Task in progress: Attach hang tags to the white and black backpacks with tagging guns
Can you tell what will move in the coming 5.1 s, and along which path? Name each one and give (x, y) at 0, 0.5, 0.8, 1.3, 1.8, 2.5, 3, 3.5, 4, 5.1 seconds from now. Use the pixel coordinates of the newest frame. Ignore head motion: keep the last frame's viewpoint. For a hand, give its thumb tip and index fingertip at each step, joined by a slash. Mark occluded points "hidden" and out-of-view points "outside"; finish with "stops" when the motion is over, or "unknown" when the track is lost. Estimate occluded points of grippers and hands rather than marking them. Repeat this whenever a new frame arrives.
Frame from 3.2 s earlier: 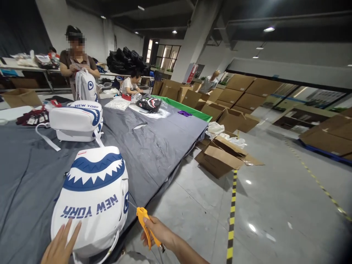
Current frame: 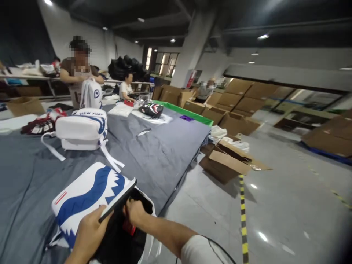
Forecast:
white backpack with blue shark teeth: (99, 213) (103, 211) (103, 217) (108, 217) (110, 220) (119, 213) (115, 210) (115, 210) (114, 205) (114, 192)
orange gun tool with metal nozzle: hidden hidden (159, 228) (148, 233) (132, 242) (136, 212) (126, 223) (126, 233) outside (111, 217)
left hand: (112, 212)/(110, 219) (91, 212)/(91, 213) (91, 215)/(93, 215) (103, 223)/(104, 220) (107, 228)/(108, 227) (101, 220)/(100, 220) (105, 211)/(103, 215) (99, 200)/(94, 210) (101, 198)/(94, 211) (95, 189)/(88, 202)
right hand: (125, 209)/(122, 211) (120, 201)/(122, 196) (166, 237)/(168, 243) (149, 240)/(154, 233) (133, 259)/(138, 231) (133, 220)/(135, 213) (125, 230)/(128, 218) (128, 243)/(132, 231) outside (109, 222)/(116, 217)

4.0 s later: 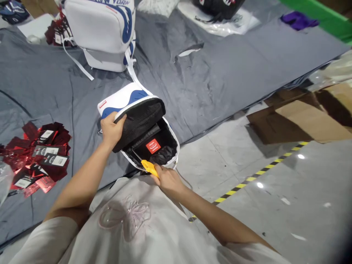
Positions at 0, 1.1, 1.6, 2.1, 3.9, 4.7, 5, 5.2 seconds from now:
white backpack with blue shark teeth: (137, 125) (138, 114) (127, 115) (132, 117) hidden (125, 126) stops
orange gun tool with metal nozzle: (149, 168) (136, 134) (140, 131) (145, 127) (127, 141) (124, 133) (139, 130) (139, 124)
left hand: (124, 116)/(119, 125) (118, 105)/(113, 117) (146, 153)/(148, 151) (160, 150)/(158, 147) unknown
right hand: (151, 174)/(155, 168) (135, 137)/(140, 135) unknown

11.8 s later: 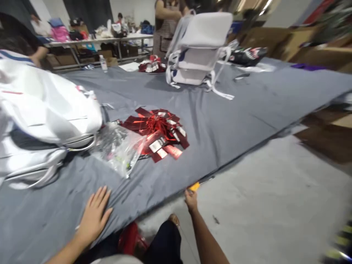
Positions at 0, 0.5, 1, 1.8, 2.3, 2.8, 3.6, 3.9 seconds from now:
white backpack with blue eye logo: (47, 110) (47, 110) (47, 110) (37, 115) (102, 207) (98, 215) (104, 209) (109, 204)
green thread snips: (127, 164) hidden hidden (165, 146) (168, 184) (114, 221) (125, 201) (170, 206)
clear plastic bag: (118, 148) (118, 148) (115, 143) (154, 134) stops
left hand: (107, 211)/(109, 194) (94, 212)/(96, 198) (65, 173)/(62, 161) (70, 140)/(64, 144) outside outside/(113, 259) outside/(47, 254) (38, 209)/(43, 192)

